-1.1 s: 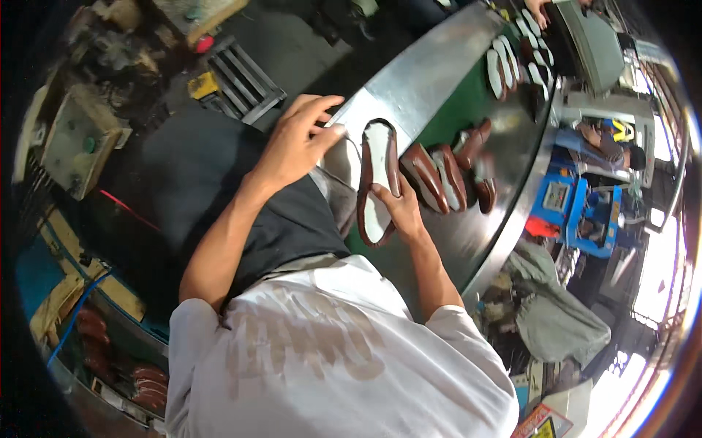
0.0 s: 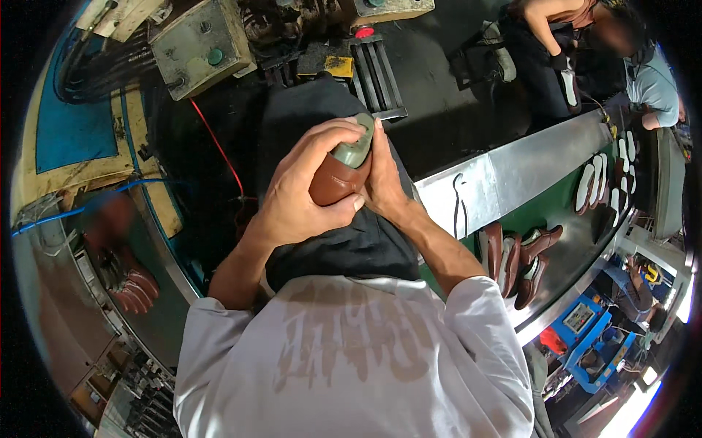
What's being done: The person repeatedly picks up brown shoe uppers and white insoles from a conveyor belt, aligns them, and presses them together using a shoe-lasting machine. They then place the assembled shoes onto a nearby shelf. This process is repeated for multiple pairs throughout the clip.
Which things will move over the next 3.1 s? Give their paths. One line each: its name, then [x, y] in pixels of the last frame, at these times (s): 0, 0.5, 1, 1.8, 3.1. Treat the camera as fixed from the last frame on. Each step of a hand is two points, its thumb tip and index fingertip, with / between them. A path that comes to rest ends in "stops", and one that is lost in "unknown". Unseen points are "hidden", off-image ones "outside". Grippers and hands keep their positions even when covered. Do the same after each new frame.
brown shoe with white insole: [342, 170] [347, 118] [360, 143] [381, 55] outside
brown shoe with white insole: hidden hidden outside outside [235, 106]
left hand: [355, 198]/[360, 132] [298, 132]/[318, 57] [339, 109]/[325, 76] outside [194, 120]/[221, 98]
right hand: [337, 171]/[370, 116] [349, 168]/[375, 95] [380, 94]/[355, 103] [380, 123]/[380, 83] outside

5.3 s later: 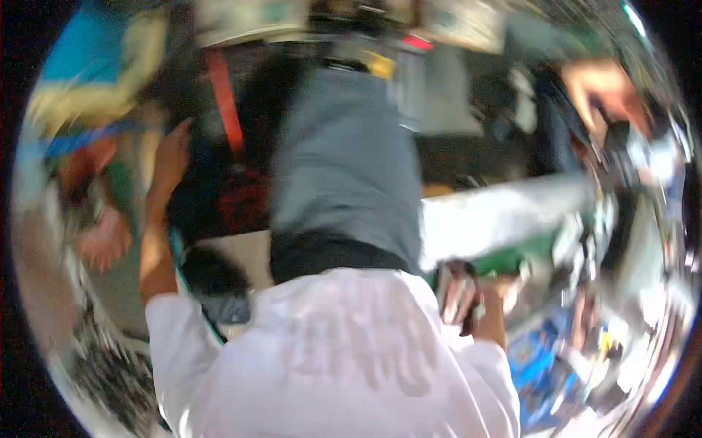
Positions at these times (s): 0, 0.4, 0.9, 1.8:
brown shoe with white insole: hidden [431, 284] [453, 291] [385, 182]
left hand: [179, 139]/[182, 126] [377, 132]/[392, 121] [446, 195]/[457, 187] [379, 118]/[397, 100]
right hand: [489, 258]/[500, 249] [420, 313]/[447, 316] [453, 292]/[460, 285] [373, 196]/[392, 165]

